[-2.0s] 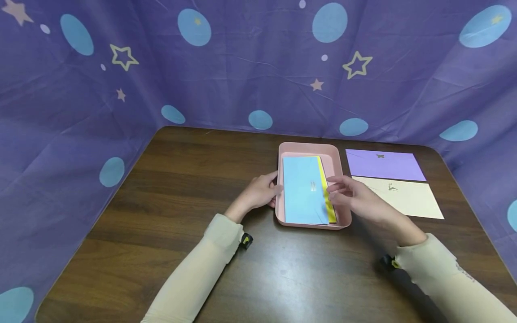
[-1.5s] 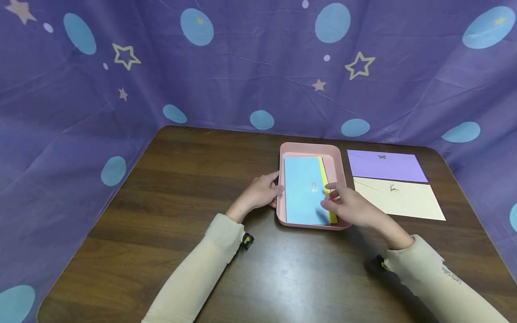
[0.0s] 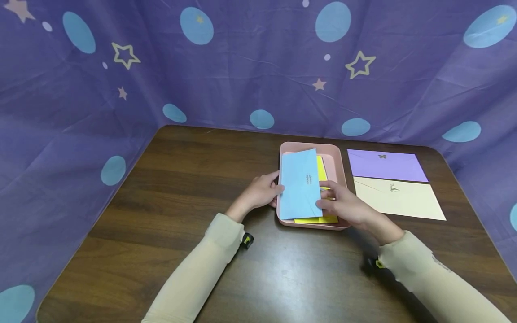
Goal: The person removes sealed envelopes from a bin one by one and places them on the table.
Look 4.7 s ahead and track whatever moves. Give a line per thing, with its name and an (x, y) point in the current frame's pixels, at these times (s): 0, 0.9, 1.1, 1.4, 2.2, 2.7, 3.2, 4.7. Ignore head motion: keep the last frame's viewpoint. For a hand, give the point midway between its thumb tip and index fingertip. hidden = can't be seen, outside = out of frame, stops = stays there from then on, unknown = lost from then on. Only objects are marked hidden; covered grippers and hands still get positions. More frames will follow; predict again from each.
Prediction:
light blue envelope: (300, 184) (315, 173) (318, 171) (327, 167) (354, 170) (369, 174) (383, 181) (416, 212)
right hand: (310, 192) (329, 181) (333, 178) (344, 176) (375, 174) (391, 174) (404, 178) (432, 197)

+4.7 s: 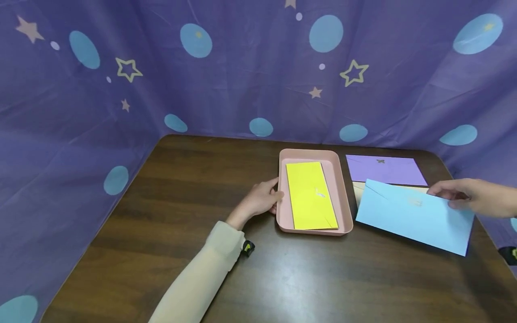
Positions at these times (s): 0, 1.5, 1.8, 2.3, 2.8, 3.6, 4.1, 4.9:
light blue envelope: (414, 215) (416, 243) stops
right hand: (430, 201) (426, 225) (424, 227) (423, 228) (422, 229) (422, 230) (423, 230) (392, 200)

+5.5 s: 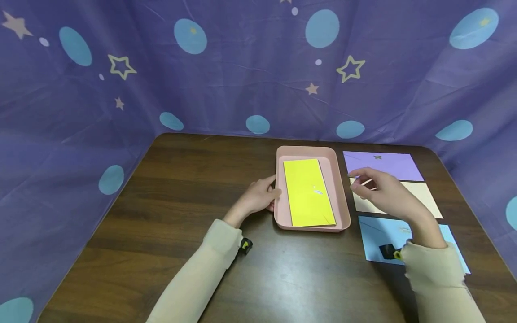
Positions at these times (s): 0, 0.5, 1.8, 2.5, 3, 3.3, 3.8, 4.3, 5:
left hand: (274, 182) (274, 182) (274, 176) (301, 157) (296, 161) (297, 162) (298, 157) (297, 155) (300, 147)
right hand: (344, 183) (337, 184) (333, 196) stops

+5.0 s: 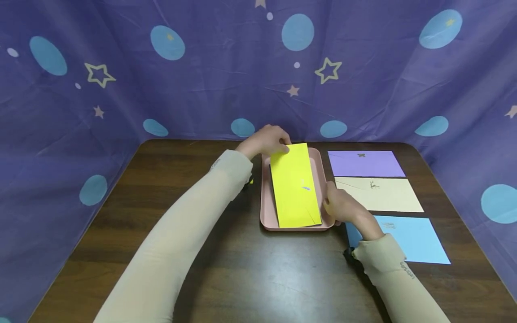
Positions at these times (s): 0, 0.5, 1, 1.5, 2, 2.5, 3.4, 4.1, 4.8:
yellow envelope: (294, 186) (285, 181) (276, 156) (262, 135) (238, 129) (223, 133) (220, 146) (222, 151) (223, 153)
left hand: (283, 149) (266, 145) (245, 132) (223, 122) (199, 122) (186, 128) (185, 139) (187, 145) (190, 152)

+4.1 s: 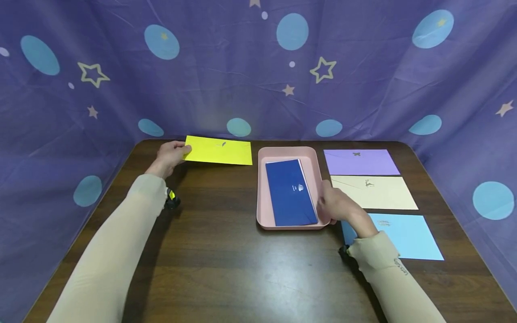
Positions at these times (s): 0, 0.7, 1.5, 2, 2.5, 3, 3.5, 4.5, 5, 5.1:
left hand: (183, 145) (186, 152) (187, 153) (188, 153) (189, 154) (198, 148) (246, 140) (273, 163) stops

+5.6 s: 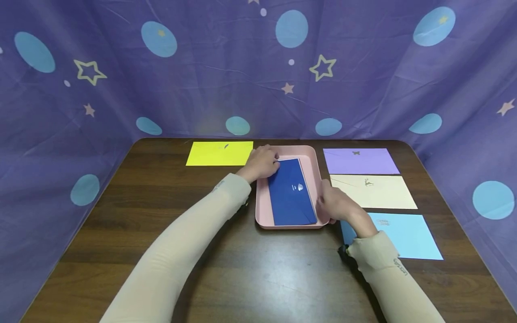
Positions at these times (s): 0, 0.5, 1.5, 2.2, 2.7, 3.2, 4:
dark blue envelope: (290, 191) (290, 191) (285, 183) (280, 159) (261, 145) (238, 149) (215, 157)
left hand: (272, 161) (272, 161) (268, 146) (248, 129) (222, 128) (197, 141) (174, 151)

